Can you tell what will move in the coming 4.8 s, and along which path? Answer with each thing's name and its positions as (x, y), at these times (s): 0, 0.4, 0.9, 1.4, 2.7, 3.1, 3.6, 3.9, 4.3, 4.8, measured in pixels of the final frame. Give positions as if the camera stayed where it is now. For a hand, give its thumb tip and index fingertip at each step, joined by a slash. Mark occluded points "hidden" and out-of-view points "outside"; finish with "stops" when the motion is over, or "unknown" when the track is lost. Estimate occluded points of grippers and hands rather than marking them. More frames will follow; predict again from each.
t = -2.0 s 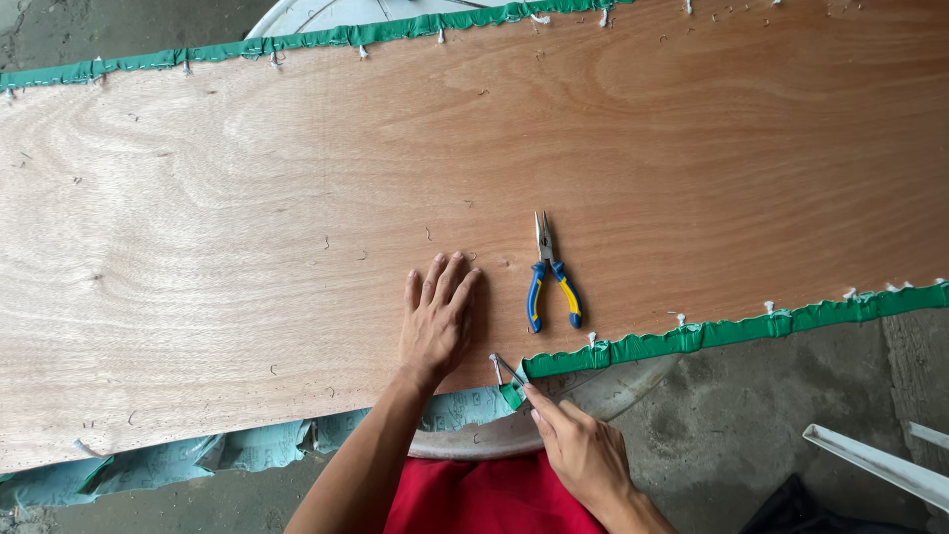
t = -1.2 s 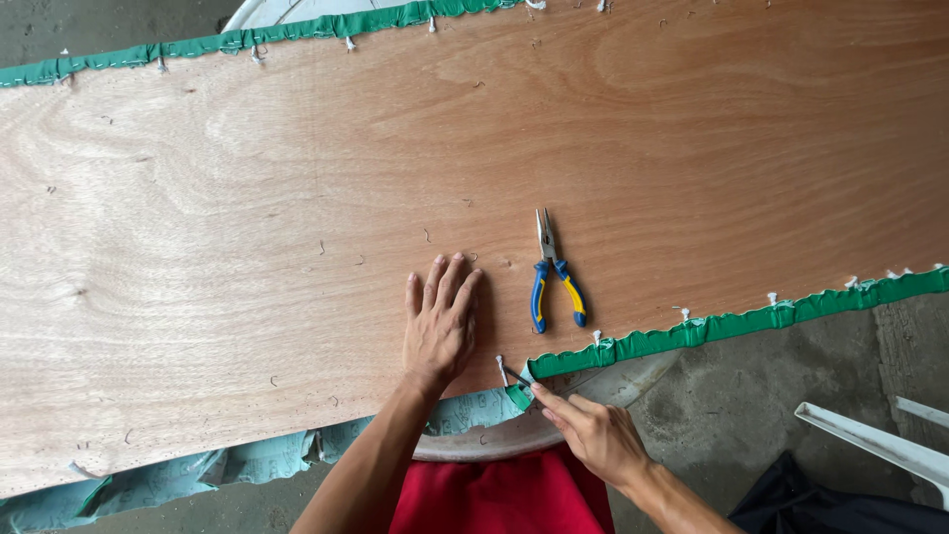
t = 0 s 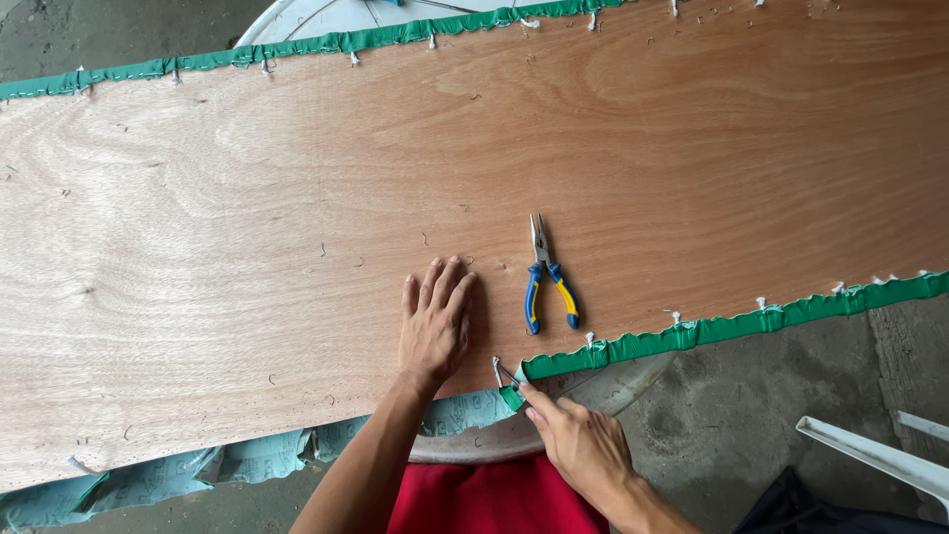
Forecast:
blue and yellow needle-nose pliers: (546, 271) (546, 271) (546, 271) (546, 271) (535, 414) (531, 416) (528, 410) (538, 430) (531, 413) (579, 359)
bent screwdriver with black and amber handle: (525, 389) (532, 383) (529, 389) (616, 328) (594, 277) stops
left hand: (468, 308)/(470, 272) (467, 306)/(468, 272) (467, 309)/(469, 277) (513, 393)/(492, 395) (491, 390)/(482, 390) (493, 394)/(484, 392) (496, 403)/(488, 395) (495, 412)/(493, 396) (496, 423)/(499, 401) (521, 392)/(513, 385)
right hand: (534, 416)/(528, 385) (546, 411)/(530, 383) (538, 411)/(530, 379) (614, 347)/(619, 320) (558, 438)/(517, 417) (550, 429)/(507, 425) (530, 444)/(519, 419) (551, 455)/(516, 437) (536, 438)/(527, 421) (581, 397)/(572, 351)

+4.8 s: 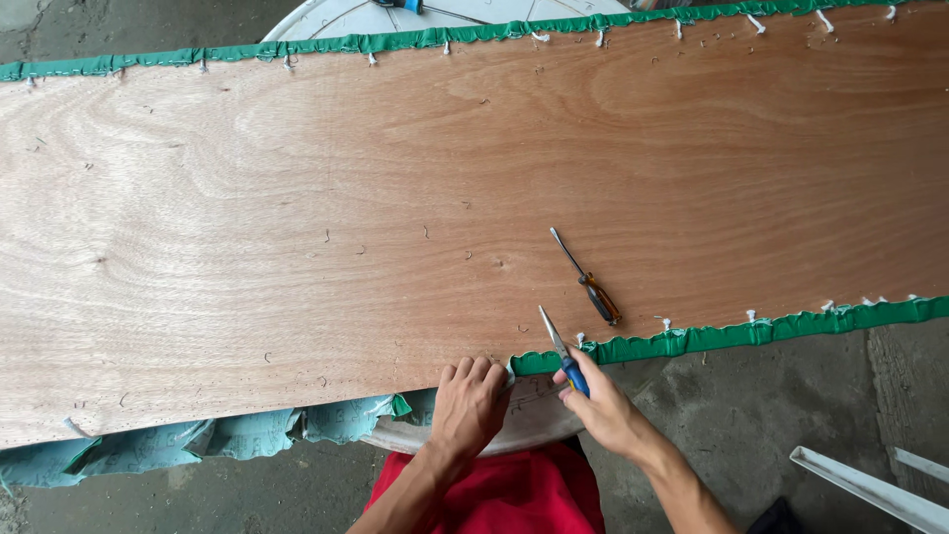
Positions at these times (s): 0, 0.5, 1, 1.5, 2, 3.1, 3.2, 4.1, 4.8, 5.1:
blue and yellow needle-nose pliers: (568, 360) (570, 343) (567, 299) (536, 342) (635, 258) (627, 257) stops
bent screwdriver with black and amber handle: (587, 280) (587, 280) (587, 280) (587, 280) (587, 280) (535, 406) (534, 407) (522, 395) (531, 408) (544, 401)
left hand: (509, 388)/(502, 380) (517, 410)/(507, 347) (522, 375)/(525, 323) (493, 366)/(493, 310) (519, 401)/(506, 336) (491, 374)/(504, 333) (490, 375)/(507, 330) (494, 361)/(512, 316) (494, 368)/(512, 323) (492, 369)/(510, 322)
right hand: (567, 397)/(562, 352) (566, 372)/(561, 334) (565, 326)/(567, 286) (561, 370)/(530, 323) (624, 273)/(651, 232) (535, 439)/(536, 391) (536, 439)/(534, 391) (518, 424)/(523, 378) (526, 434)/(535, 395) (544, 427)/(548, 394)

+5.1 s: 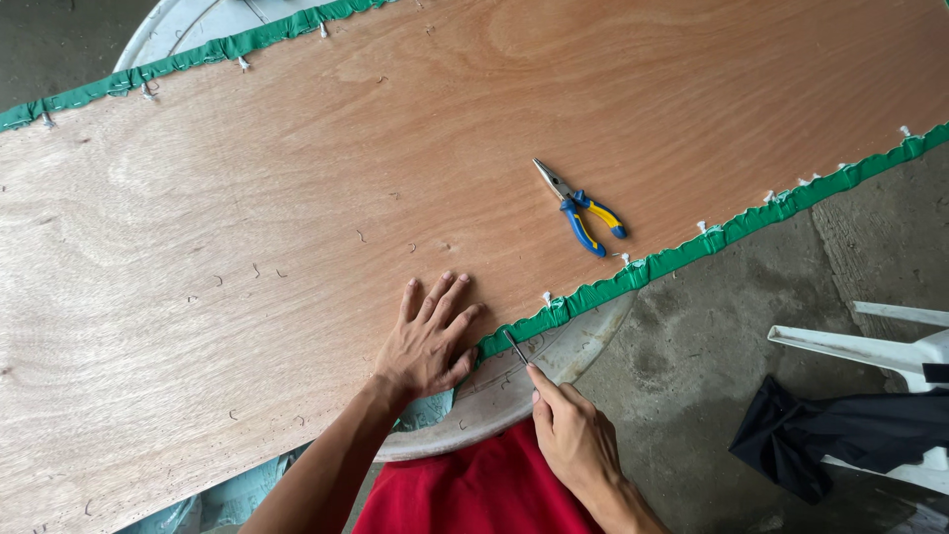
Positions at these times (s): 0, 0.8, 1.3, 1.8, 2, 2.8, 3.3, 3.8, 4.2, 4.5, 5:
bent screwdriver with black and amber handle: (532, 369) (523, 369) (521, 357) (545, 359) (548, 360) (540, 357) (537, 364) (566, 352) (550, 346) (554, 344) (544, 218)
right hand: (538, 397)/(533, 363) (520, 393)/(519, 357) (518, 378)/(519, 343) (543, 378)/(539, 349) (547, 376)/(544, 352) (534, 387)/(538, 352) (526, 384)/(537, 348) (561, 375)/(560, 343) (539, 371)/(549, 334) (548, 373)/(556, 338) (549, 222)/(556, 196)

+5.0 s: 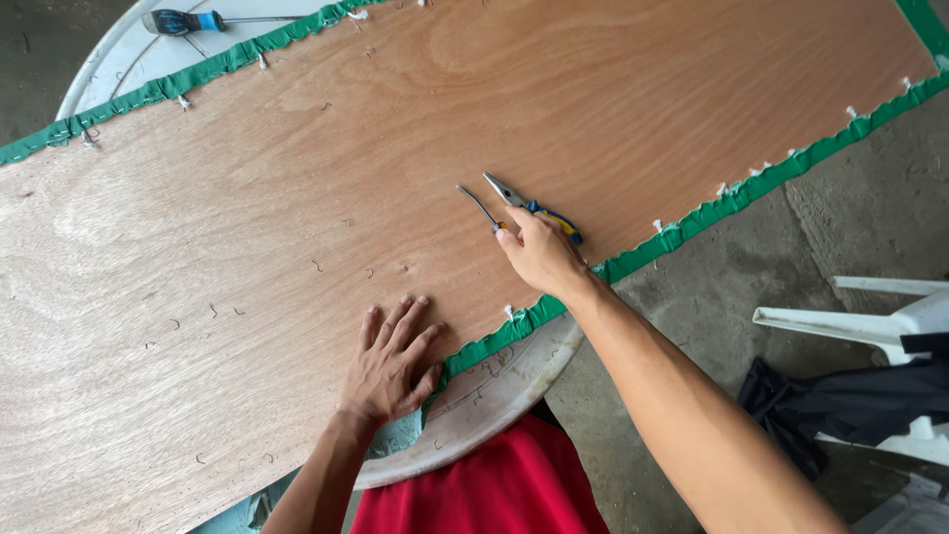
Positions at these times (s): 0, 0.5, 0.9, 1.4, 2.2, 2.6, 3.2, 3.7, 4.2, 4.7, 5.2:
blue and yellow needle-nose pliers: (531, 212) (578, 244) (534, 389) (516, 396) (498, 414) (494, 408) (481, 418) (483, 420) (590, 288) (568, 207) (568, 207)
bent screwdriver with black and amber handle: (497, 227) (489, 226) (489, 226) (489, 226) (489, 226) (489, 226) (489, 226) (489, 226) (489, 226) (500, 223) (541, 326)
left hand: (435, 370)/(440, 324) (432, 372)/(436, 325) (434, 373)/(435, 326) (433, 374)/(437, 327) (435, 373)/(436, 324) (435, 374)/(439, 325) (436, 372)/(438, 323) (434, 364)/(439, 322) (506, 443)/(511, 400) (507, 394)/(512, 353) (516, 335)/(503, 298)
right hand: (506, 229)/(511, 202) (579, 263)/(571, 262) (547, 401)/(518, 398) (505, 411)/(502, 394) (499, 434)/(490, 402) (501, 424)/(483, 410) (486, 438)/(472, 416) (481, 421)/(490, 397) (580, 302)/(588, 274) (485, 255)/(507, 199) (551, 343)/(542, 318)

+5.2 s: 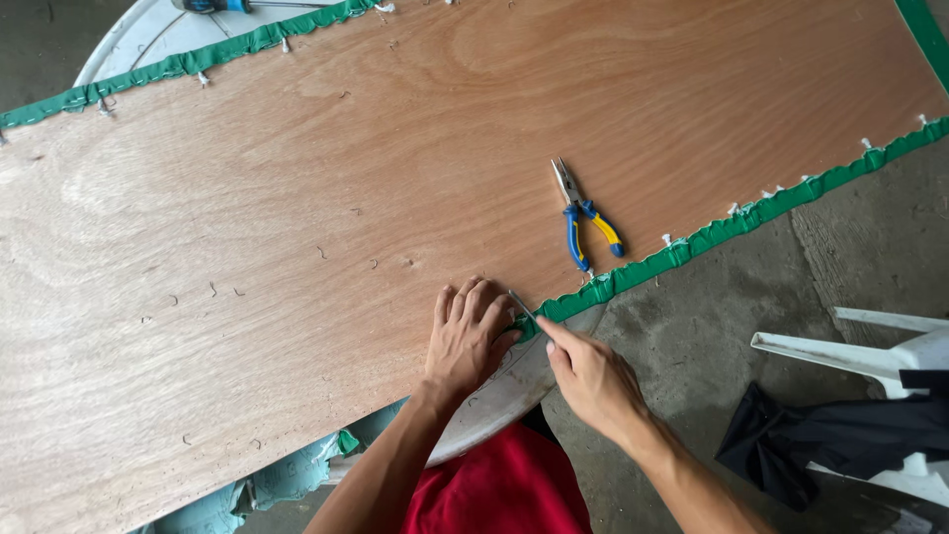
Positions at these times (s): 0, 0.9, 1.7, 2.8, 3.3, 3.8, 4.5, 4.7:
blue and yellow needle-nose pliers: (583, 214) (583, 214) (583, 214) (583, 214) (583, 214) (593, 212) (568, 367) (571, 366)
bent screwdriver with black and amber handle: (543, 325) (536, 349) (542, 351) (546, 352) (436, 234) stops
left hand: (516, 332)/(506, 295) (499, 327)/(499, 294) (501, 347)/(500, 330) (506, 379)/(510, 369) (523, 390)/(507, 349) (514, 337)/(505, 333) (515, 321)/(506, 327) (517, 322)/(509, 327)
right hand: (550, 343)/(542, 318) (536, 362)/(536, 346) (554, 366)/(551, 342) (539, 373)/(550, 335) (534, 241)/(543, 217) (586, 225)/(594, 237) (578, 398)/(544, 386) (582, 391)/(539, 380)

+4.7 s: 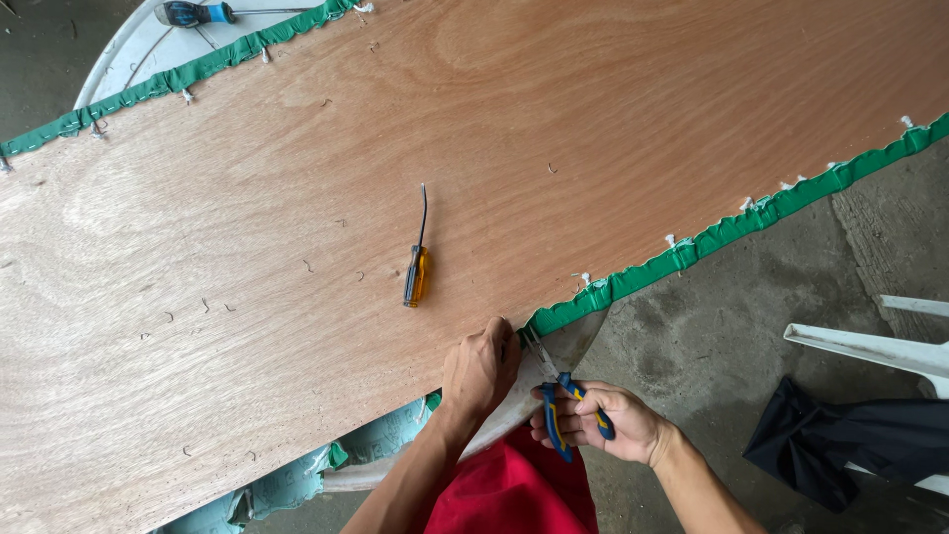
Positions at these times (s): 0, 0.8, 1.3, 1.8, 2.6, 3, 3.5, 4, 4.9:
blue and yellow needle-nose pliers: (560, 389) (548, 381) (557, 404) (590, 314) (538, 243) stops
bent screwdriver with black and amber handle: (418, 251) (418, 251) (418, 251) (418, 251) (423, 250) (432, 302) (526, 387) (544, 381) (552, 360)
left hand: (513, 337)/(505, 341) (520, 337)/(508, 340) (520, 389)/(523, 351) (525, 414)/(528, 359) (530, 424)/(526, 385) (498, 411)/(502, 383) (464, 348)/(466, 319) (465, 339)/(461, 300) (460, 338)/(460, 298)
right hand: (580, 409)/(537, 396) (540, 398)/(540, 385) (548, 429)/(539, 405) (576, 349)/(575, 324) (415, 290)/(451, 283) (460, 329)/(474, 324) (539, 396)/(547, 397) (553, 391)/(551, 356) (561, 367)/(554, 341)

